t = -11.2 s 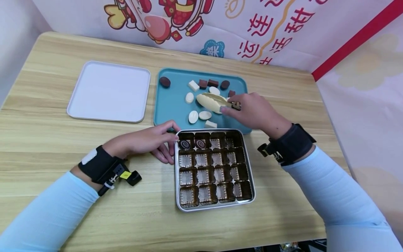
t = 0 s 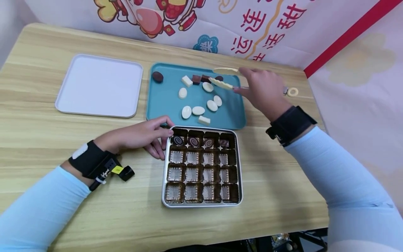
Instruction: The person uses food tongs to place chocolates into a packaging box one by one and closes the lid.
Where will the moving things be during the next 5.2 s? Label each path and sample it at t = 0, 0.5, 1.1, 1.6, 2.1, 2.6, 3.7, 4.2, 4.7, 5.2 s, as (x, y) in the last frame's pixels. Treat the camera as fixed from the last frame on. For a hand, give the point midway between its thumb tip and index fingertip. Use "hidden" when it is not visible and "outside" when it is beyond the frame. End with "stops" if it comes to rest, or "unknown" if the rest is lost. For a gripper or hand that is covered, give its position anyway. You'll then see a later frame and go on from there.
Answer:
cream-tipped food tongs: (241, 80) (235, 82) (244, 89) (230, 94) (231, 97) (226, 98) (225, 137) (213, 134) (215, 132) (228, 108)
dark rectangular chocolate: (206, 78) (206, 78) (219, 83) (218, 84) stops
white oval chocolate: (208, 87) (208, 87) (208, 87) (202, 87) (197, 96) (197, 95) (184, 151) (178, 152) (177, 156) (177, 156)
right hand: (232, 82) (228, 82) (235, 90) (225, 94) (226, 96) (222, 97) (216, 137) (206, 135) (210, 133) (220, 109)

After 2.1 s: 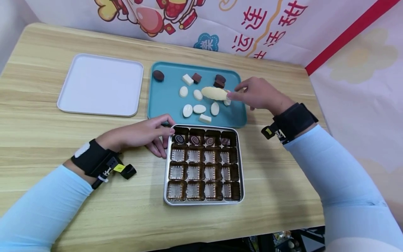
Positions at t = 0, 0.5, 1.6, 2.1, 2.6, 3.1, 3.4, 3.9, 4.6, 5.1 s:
cream-tipped food tongs: (232, 95) (227, 96) (226, 135) (214, 132) (215, 131) (228, 106) (221, 105) (211, 109) (221, 105) (207, 100)
white oval chocolate: (198, 94) (198, 94) (186, 149) (179, 151) (178, 155) stops
white oval chocolate: (188, 111) (188, 111) (188, 111) (188, 111) (188, 111) (188, 111) (187, 111) (178, 109) (182, 111) (174, 109)
right hand: (227, 94) (222, 96) (217, 136) (207, 134) (211, 131) (221, 108) (212, 108) (206, 110) (213, 106) (200, 103)

